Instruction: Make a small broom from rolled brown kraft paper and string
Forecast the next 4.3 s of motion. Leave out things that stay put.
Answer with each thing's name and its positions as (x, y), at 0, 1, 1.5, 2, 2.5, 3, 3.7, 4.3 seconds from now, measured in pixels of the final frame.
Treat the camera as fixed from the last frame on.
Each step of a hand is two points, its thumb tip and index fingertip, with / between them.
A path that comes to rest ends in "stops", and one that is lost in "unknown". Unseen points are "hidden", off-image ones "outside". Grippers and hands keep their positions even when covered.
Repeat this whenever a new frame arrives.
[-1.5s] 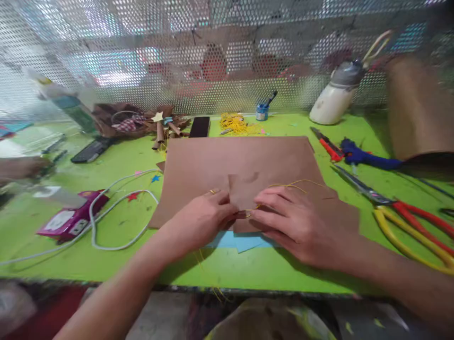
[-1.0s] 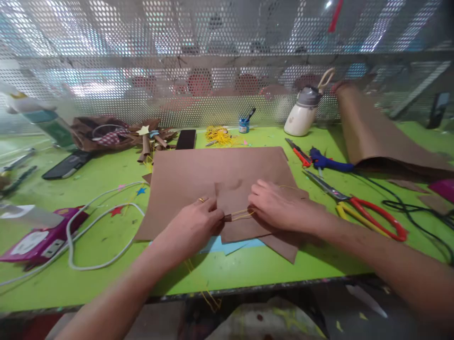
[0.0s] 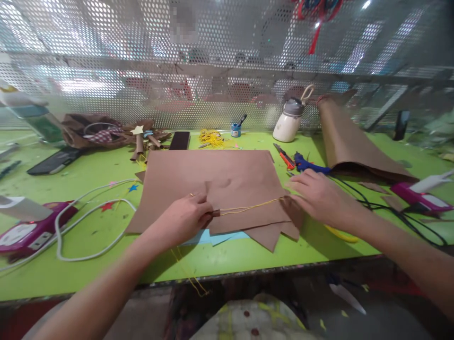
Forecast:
yellow string: (250, 207) (229, 212) (233, 212) (250, 215) (248, 214) (251, 209) (229, 216) (274, 206)
small kraft paper sheet: (245, 204) (245, 204) (245, 204) (245, 204) (245, 204) (245, 204) (245, 204) (232, 200)
right hand: (291, 197)/(288, 197) (242, 216)/(246, 220) (250, 220)/(254, 224) (288, 215)/(291, 219) (285, 210)/(289, 215) (293, 204)/(293, 210) (239, 235)/(238, 235) (232, 220)/(231, 228)

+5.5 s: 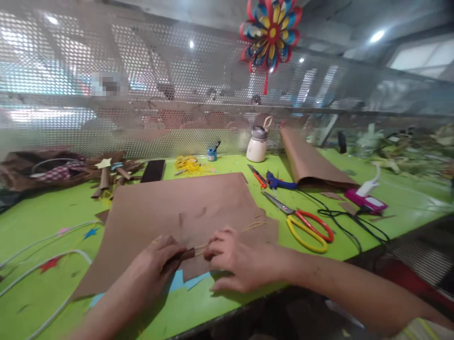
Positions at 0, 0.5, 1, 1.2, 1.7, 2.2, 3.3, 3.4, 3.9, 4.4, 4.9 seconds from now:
blue hot glue gun: (275, 182) (275, 182) (275, 182) (274, 182) (277, 179) (291, 157) (234, 230) stops
small brown paper roll: (188, 254) (190, 248) (192, 241) (192, 239) (195, 240) (196, 243) stops
yellow string: (201, 248) (207, 241) (225, 237) (232, 235) (234, 239) (235, 237) (218, 247) stops
small kraft paper sheet: (216, 231) (218, 230) (215, 248) stops
right hand: (211, 294)/(216, 273) (213, 302)/(218, 276) (246, 203)/(240, 201) (275, 182)/(273, 180) (283, 183)/(280, 177) (282, 162)/(285, 154) (236, 238)/(247, 251) (236, 237)/(247, 250) (230, 240)/(243, 254) (236, 242)/(228, 239) (234, 239)/(244, 250)

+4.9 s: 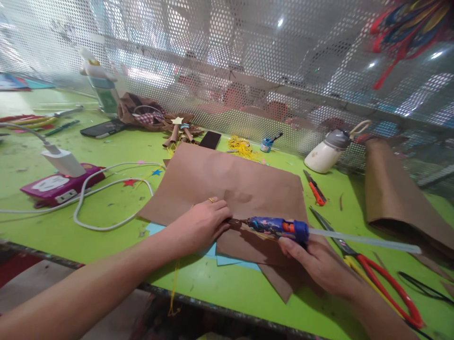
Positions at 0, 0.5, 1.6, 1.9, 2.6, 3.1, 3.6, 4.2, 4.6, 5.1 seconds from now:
left hand: (233, 224)/(229, 226) (232, 225)/(229, 226) (233, 224)/(229, 226) (233, 224)/(228, 226) (233, 224)/(229, 226) (233, 224)/(229, 226) (231, 223)/(227, 225) (228, 222)/(223, 225) (229, 226)/(226, 226) (224, 225)/(227, 227)
right hand: (281, 239)/(285, 256) (278, 240)/(281, 255) (281, 240)/(283, 253) (278, 243)/(276, 253) (285, 238)/(284, 250) (275, 244)/(273, 248) (281, 240)/(276, 244) (281, 240)/(276, 245) (281, 240)/(272, 242) (282, 238)/(272, 238)

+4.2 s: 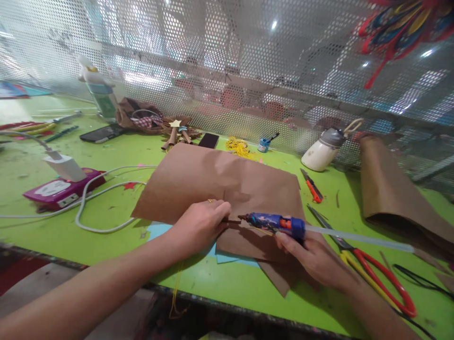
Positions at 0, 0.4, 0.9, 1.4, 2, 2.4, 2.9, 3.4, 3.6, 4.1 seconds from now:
blue hot glue gun: (277, 224) (276, 224) (277, 222) (280, 224) (287, 218) (284, 219) (279, 222) (280, 225) stops
left hand: (227, 221)/(222, 224) (228, 225)/(226, 225) (223, 224)/(226, 226) (222, 223)/(226, 225) (223, 221)/(226, 224) (229, 226)/(227, 227) (231, 225)/(232, 223) (232, 227)/(232, 228) stops
right hand: (279, 236)/(274, 242) (278, 237)/(271, 239) (279, 235)/(271, 235) (281, 234)/(270, 231) (288, 226)/(294, 249) (286, 226)/(284, 245) (281, 230)/(285, 252) (281, 232)/(281, 249) (282, 232)/(288, 253) (281, 235)/(289, 255)

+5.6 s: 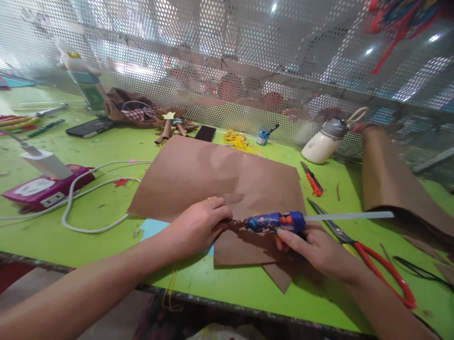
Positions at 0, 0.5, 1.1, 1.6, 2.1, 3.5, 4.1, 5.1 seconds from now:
blue hot glue gun: (277, 223) (285, 220) (279, 220) (278, 221) (283, 221) (320, 193) (339, 182) (313, 174)
yellow string: (248, 230) (249, 228) (249, 229) (249, 230) (249, 229) (277, 227) (275, 230) (273, 226)
left hand: (230, 223)/(230, 225) (227, 222)/(224, 227) (229, 227)/(224, 233) (228, 227)/(224, 233) (227, 226)/(223, 232) (225, 220)/(223, 225) (225, 219)/(224, 223) (221, 217)/(222, 221)
right hand: (282, 232)/(286, 250) (288, 228)/(288, 245) (283, 228)/(291, 249) (282, 230)/(293, 251) (285, 228)/(297, 249) (316, 201)/(307, 208) (335, 188)/(338, 185) (313, 179)/(313, 175)

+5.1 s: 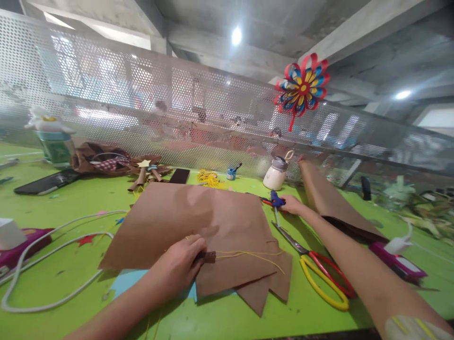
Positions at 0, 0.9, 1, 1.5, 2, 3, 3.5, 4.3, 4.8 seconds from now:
blue hot glue gun: (277, 201) (283, 205) (283, 206) (286, 209) stops
small brown paper roll: (209, 257) (210, 258) (210, 258) (212, 256) (211, 248) (209, 259) (209, 264) (208, 266) (209, 268)
yellow string: (247, 253) (248, 255) (248, 255) (235, 257) (236, 251) (236, 252) (235, 254) stops
small kraft paper sheet: (236, 262) (236, 262) (236, 262) (232, 261) (232, 255) (234, 249) stops
left hand: (201, 256)/(202, 260) (205, 255)/(204, 260) (206, 256)/(204, 261) (205, 260)/(205, 261) (205, 254)/(205, 253) (202, 261)/(201, 261) (203, 265)/(201, 267) (202, 266)/(200, 270) (203, 268)/(200, 273)

